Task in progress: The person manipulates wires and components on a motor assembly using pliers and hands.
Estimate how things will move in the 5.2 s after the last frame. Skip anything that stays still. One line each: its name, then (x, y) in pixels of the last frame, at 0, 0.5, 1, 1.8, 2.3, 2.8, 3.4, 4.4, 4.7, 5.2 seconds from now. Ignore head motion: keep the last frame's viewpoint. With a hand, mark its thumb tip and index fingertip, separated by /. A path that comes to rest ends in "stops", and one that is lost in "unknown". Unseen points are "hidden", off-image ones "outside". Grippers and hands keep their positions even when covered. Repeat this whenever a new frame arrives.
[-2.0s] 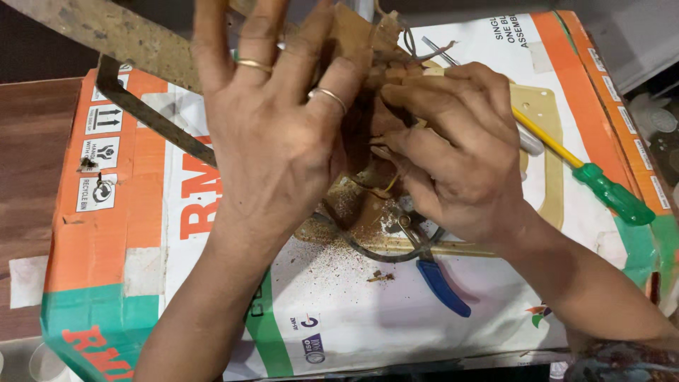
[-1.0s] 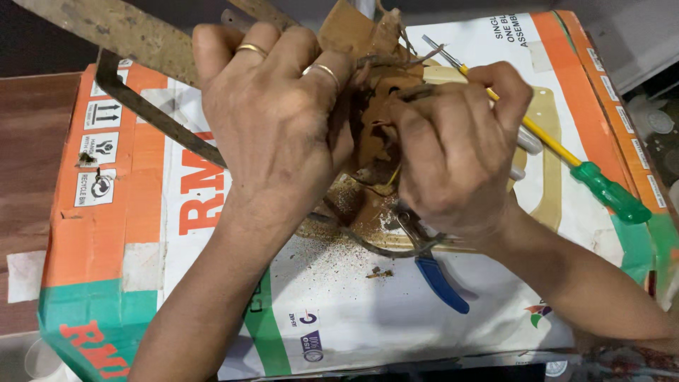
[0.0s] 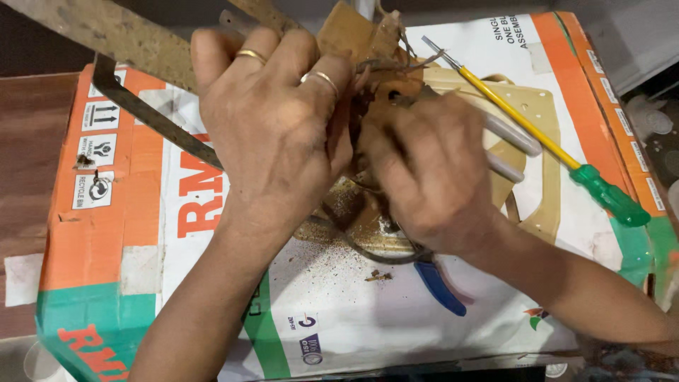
rusty motor assembly with metal brackets and wires: (359, 117) (358, 122) (364, 122) (365, 123) (365, 120) (367, 124) (367, 120) (371, 117) stops
left hand: (331, 99)/(332, 80) (330, 102)/(333, 85) (328, 107)/(331, 85) (332, 107)/(333, 91) (330, 107)/(330, 88) (324, 111)/(332, 87) (328, 110)/(331, 90) (344, 93)/(343, 79) (342, 89)/(351, 61) (342, 85)/(351, 53)
right hand: (374, 155)/(373, 124) (381, 157)/(376, 126) (390, 127)/(385, 99) (394, 155)/(394, 123) (403, 145)/(404, 125) (389, 149)/(402, 131) (379, 152)/(393, 139) (413, 85)/(418, 63) (413, 85)/(420, 63) (420, 93)/(406, 76)

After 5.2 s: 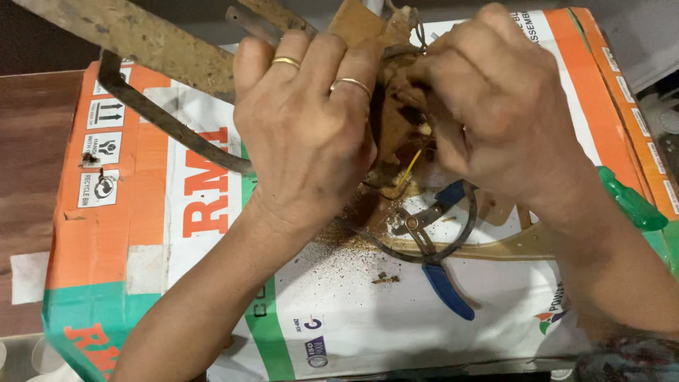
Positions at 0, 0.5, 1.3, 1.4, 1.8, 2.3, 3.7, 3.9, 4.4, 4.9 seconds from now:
left hand: (353, 85)/(364, 52) (345, 84)/(352, 76) (349, 79)/(356, 74) (351, 83)/(355, 81) (351, 87)/(356, 80) (347, 84)/(351, 81) (347, 84)/(349, 84) (348, 85)/(353, 83) stops
right hand: (434, 94)/(420, 76) (435, 101)/(409, 75) (441, 94)/(427, 72) (433, 105)/(421, 80) (424, 132)/(412, 104) (440, 104)/(425, 81) (431, 113)/(427, 86) (418, 127)/(409, 98) (421, 120)/(417, 88) (435, 109)/(426, 70)

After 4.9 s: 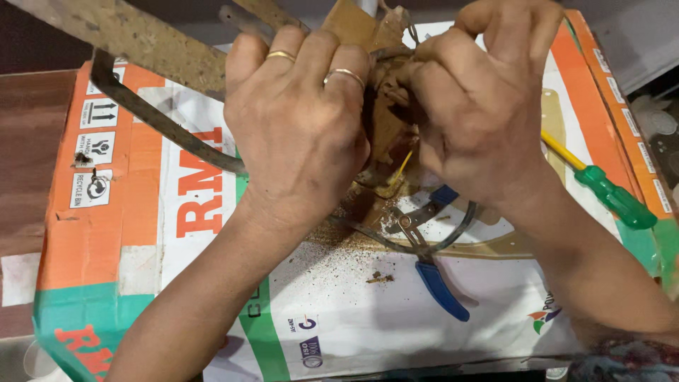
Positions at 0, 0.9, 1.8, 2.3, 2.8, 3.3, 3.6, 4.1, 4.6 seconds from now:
left hand: (335, 91)/(345, 81) (339, 93)/(342, 88) (341, 88)/(342, 84) (342, 95)/(343, 87) (346, 91)/(343, 86) (344, 91)/(344, 85) (345, 88)/(345, 82) (343, 89)/(347, 80) (350, 77)/(355, 61)
right hand: (429, 111)/(421, 73) (407, 142)/(397, 111) (404, 134)/(399, 106) (395, 147)/(396, 119) (393, 141)/(415, 134) (378, 143)/(403, 140) (373, 146)/(405, 140) (414, 110)/(435, 94) (424, 90)/(410, 66)

